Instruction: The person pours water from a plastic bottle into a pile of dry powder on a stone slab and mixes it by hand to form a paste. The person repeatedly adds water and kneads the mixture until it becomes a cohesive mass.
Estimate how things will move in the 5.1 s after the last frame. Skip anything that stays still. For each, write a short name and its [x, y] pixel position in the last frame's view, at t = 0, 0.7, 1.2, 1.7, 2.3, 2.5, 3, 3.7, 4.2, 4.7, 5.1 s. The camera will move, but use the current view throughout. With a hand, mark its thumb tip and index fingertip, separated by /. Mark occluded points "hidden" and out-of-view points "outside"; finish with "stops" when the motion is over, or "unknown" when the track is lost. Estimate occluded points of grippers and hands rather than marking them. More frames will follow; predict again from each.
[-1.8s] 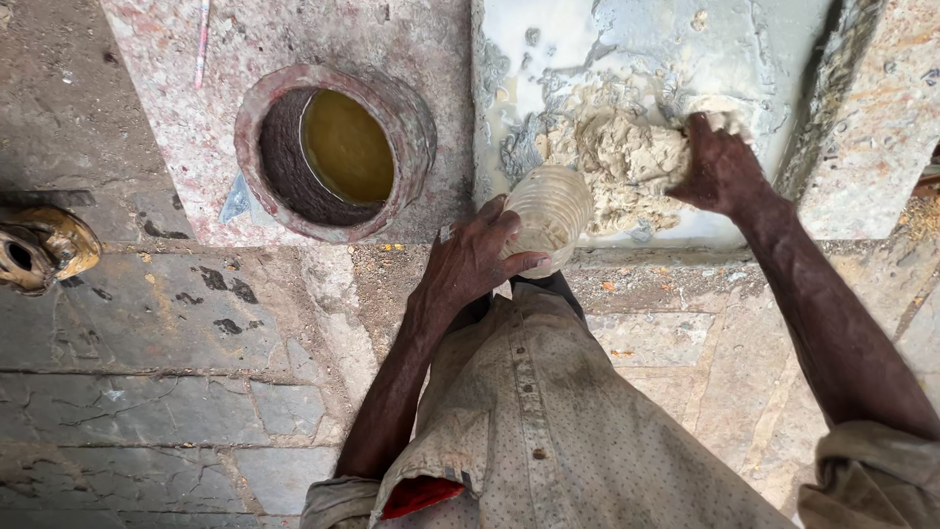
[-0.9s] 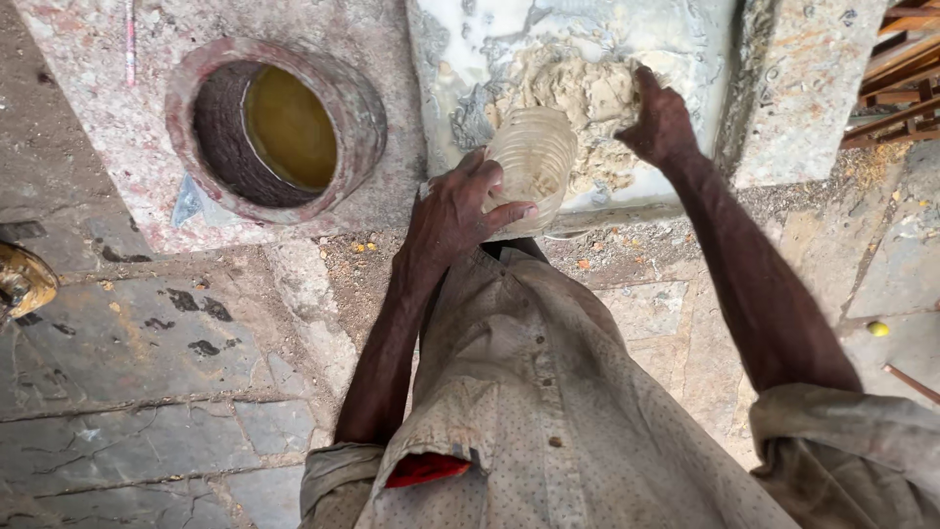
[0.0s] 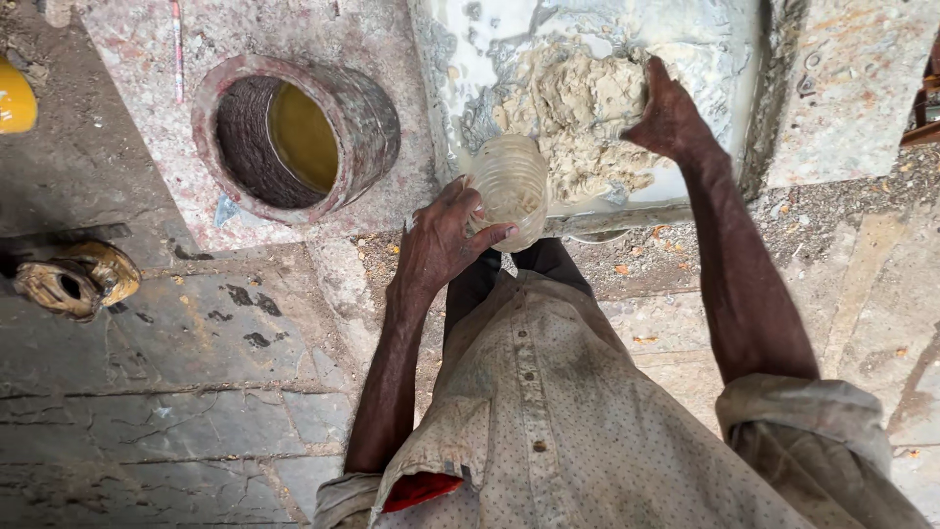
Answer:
clear ribbed plastic bottle: [508, 191] [504, 182] [499, 182] [488, 176] [506, 182] [512, 179] [512, 169] [518, 177] [524, 180] [521, 165] [495, 162]
lump of beige-grey paste: [580, 115] [578, 122] [581, 127] [611, 102] [603, 105] [602, 101] [658, 92] [683, 123] [664, 122] [619, 117] [596, 116]
left hand: [511, 230]/[477, 211] [511, 223]/[476, 201] [505, 223]/[471, 201] [496, 221]/[458, 202] [512, 225]/[476, 207] [514, 222]/[479, 201] [518, 216]/[483, 192] [518, 224]/[483, 204] [524, 224]/[491, 196] [521, 214]/[483, 193] [500, 205]/[460, 191]
right hand: [619, 135]/[640, 69] [611, 148]/[633, 84] [588, 188]/[631, 101] [624, 131]/[684, 72] [632, 125]/[670, 50] [618, 123]/[669, 49] [688, 123]/[748, 81] [709, 154]/[770, 145] [711, 157]/[736, 154] [640, 143]/[655, 147] [620, 185]/[624, 164]

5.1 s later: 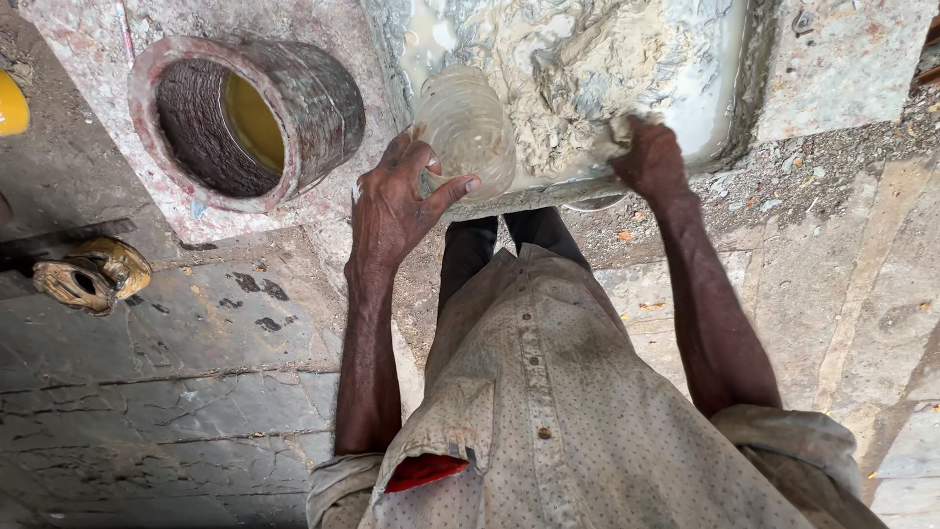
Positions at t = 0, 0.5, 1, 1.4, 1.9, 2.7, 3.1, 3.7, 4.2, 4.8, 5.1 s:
clear ribbed plastic bottle: [466, 135] [454, 148] [461, 155] [456, 165] [462, 177] [449, 198] [439, 196] [432, 197] [431, 188] [438, 171] [438, 181]
lump of beige-grey paste: [587, 76] [595, 57] [584, 42] [567, 20] [579, 12] [573, 26] [560, 12] [557, 19] [563, 18] [548, 12] [547, 8]
left hand: [474, 182]/[431, 169] [466, 198]/[424, 191] [472, 204]/[433, 187] [465, 216]/[433, 193] [468, 223]/[437, 202] [458, 236]/[429, 214] [449, 240]/[420, 222] [444, 239]/[416, 223] [441, 232]/[412, 212] [449, 217]/[415, 195] [450, 227]/[417, 206]
right hand: [614, 151]/[619, 128] [550, 153]/[603, 104] [558, 74]/[611, 14] [587, 35]/[577, 0] outside outside outside outside [517, 22]/outside outside outside

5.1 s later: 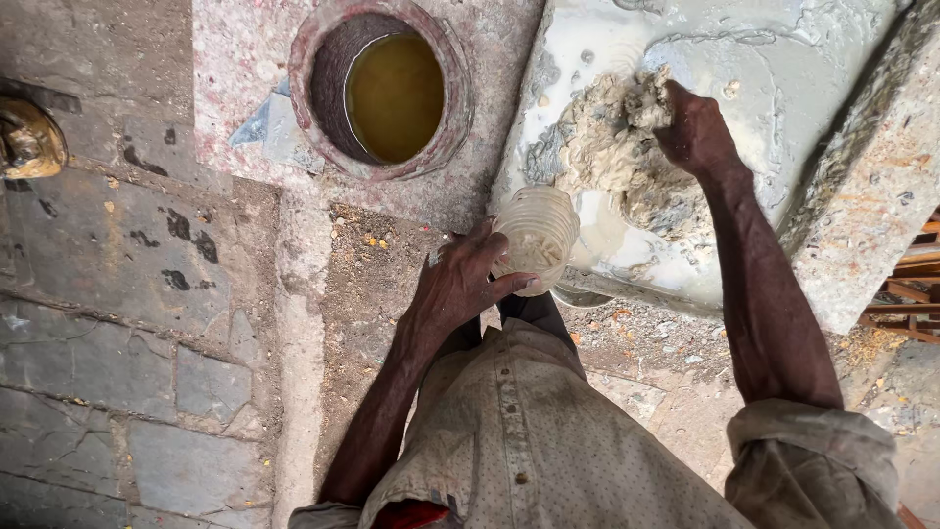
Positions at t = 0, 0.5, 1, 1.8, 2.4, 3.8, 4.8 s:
clear ribbed plastic bottle: [535, 240] [529, 236] [527, 237] [525, 241] [475, 242] [507, 259] [507, 254]
lump of beige-grey paste: [629, 144] [621, 136] [627, 134] [616, 139] [632, 129] hidden [650, 139]
left hand: [528, 283]/[500, 251] [528, 282]/[498, 253] [525, 283]/[494, 257] [525, 289]/[494, 260] [481, 286]/[445, 273] [503, 304]/[477, 276] [509, 302]/[477, 276]
right hand: [653, 124]/[660, 88] [649, 106]/[672, 72] [653, 54]/[645, 36] [616, 83]/[609, 24] [563, 194]/[557, 148] unknown

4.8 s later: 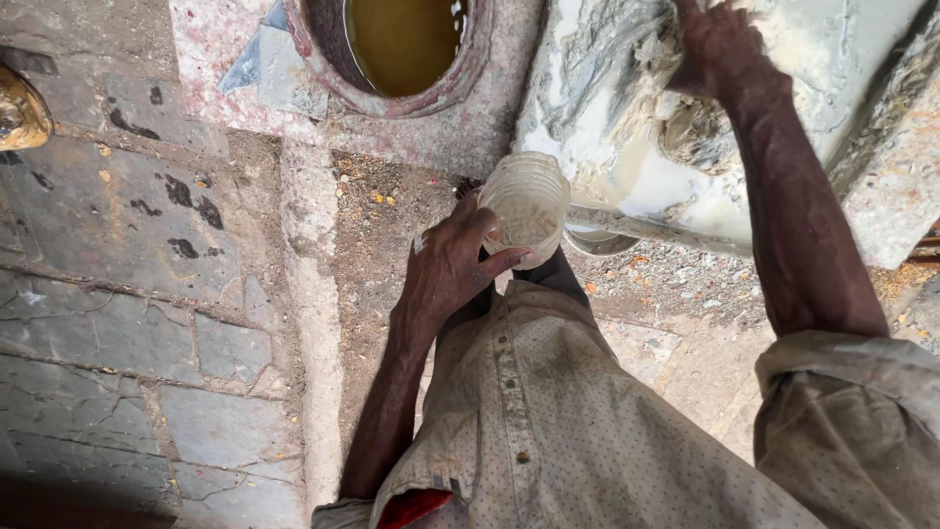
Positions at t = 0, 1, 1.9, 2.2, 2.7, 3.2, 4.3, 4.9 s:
clear ribbed plastic bottle: [523, 207] [533, 210] [528, 218] [535, 217] [537, 214] [539, 218] [552, 215] [549, 217]
lump of beige-grey paste: [676, 73] [650, 65] [654, 92] stops
left hand: [527, 258]/[492, 233] [533, 258]/[498, 234] [527, 263]/[492, 240] [532, 263]/[499, 236] [536, 261]/[503, 235] [539, 263]/[506, 237] [547, 264]/[519, 232] [548, 261]/[518, 234]
right hand: [668, 79]/outside [664, 61]/[664, 56] [663, 117]/[654, 73] [647, 92]/[656, 49] [666, 65]/[672, 38] [697, 75]/[706, 39] [629, 121]/[653, 78] [658, 119]/[686, 60]

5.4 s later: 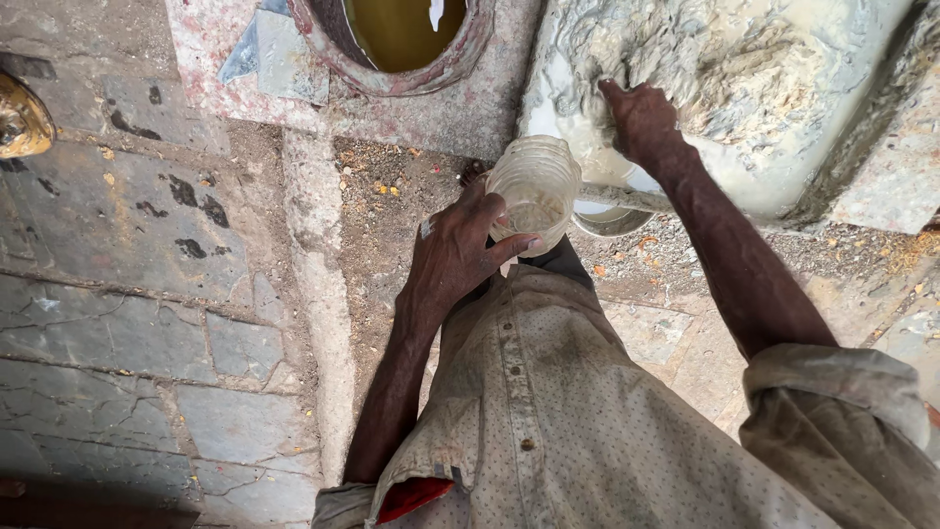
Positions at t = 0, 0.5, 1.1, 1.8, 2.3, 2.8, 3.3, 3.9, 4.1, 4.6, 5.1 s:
clear ribbed plastic bottle: [533, 193] [538, 197] [545, 193] [540, 198] [584, 198] [604, 195] [569, 186] [545, 186] [553, 180] [540, 200] [533, 208]
lump of beige-grey paste: [661, 59] [660, 65] [671, 77] [711, 85] [706, 126] [673, 115] [634, 88] [644, 73] [656, 77] [675, 81] [667, 65]
left hand: [533, 244]/[501, 215] [536, 245]/[501, 221] [544, 243]/[513, 210] [539, 244]/[510, 210] [572, 246]/[545, 212] [597, 246]/[562, 216] [573, 232]/[533, 203] [548, 233]/[516, 209] [553, 234]/[520, 210] [547, 243]/[509, 217] [540, 250]/[507, 225]
right hand: [624, 128]/[604, 89] [675, 66]/[697, 36] [698, 86]/[724, 64] [764, 102]/[799, 38] [752, 174]/[787, 133] [724, 155]/[762, 117] [676, 62]/[684, 34] [692, 43]/[738, 9] [720, 9]/outside [710, 130]/[747, 58] [711, 95]/[729, 77]

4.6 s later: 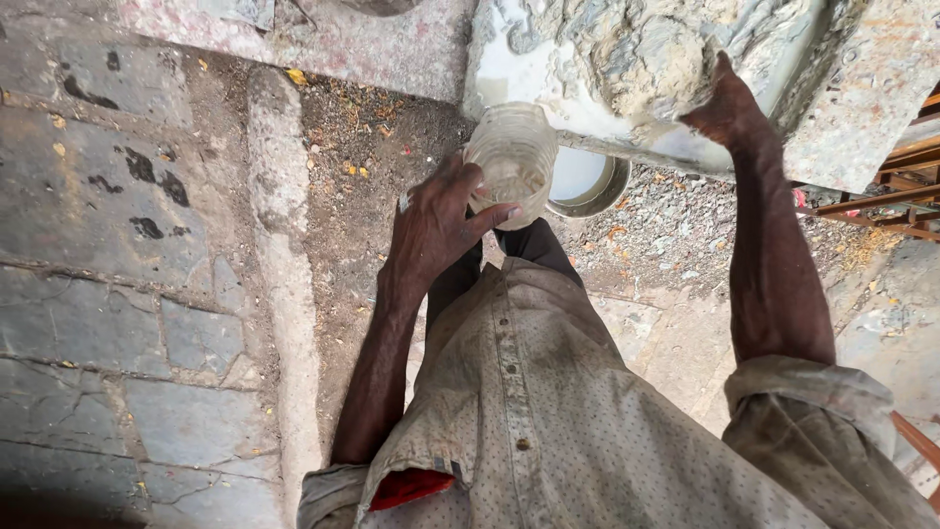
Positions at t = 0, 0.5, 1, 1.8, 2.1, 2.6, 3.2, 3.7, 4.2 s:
clear ribbed plastic bottle: [510, 165] [502, 173] [506, 174] [429, 148] [445, 149] [483, 155] [500, 141] stops
lump of beige-grey paste: [649, 62] [643, 47] [626, 77] [632, 70] [632, 76] [626, 89] [634, 76] [636, 80] [622, 78]
left hand: [515, 209]/[478, 182] [508, 217]/[476, 192] [509, 215]/[477, 192] [439, 191]/[405, 177] [451, 196]/[417, 185] [477, 201]/[444, 182] [498, 194]/[464, 173] [494, 184]/[457, 165] [495, 189]/[459, 167]
right hand: [682, 112]/[719, 41] [684, 78]/[702, 62] [651, 112]/[691, 69] [668, 112]/[687, 75] [659, 137]/[679, 113] [646, 138]/[676, 101] [640, 126]/[703, 65] [627, 158]/[647, 110] [639, 140]/[662, 90]

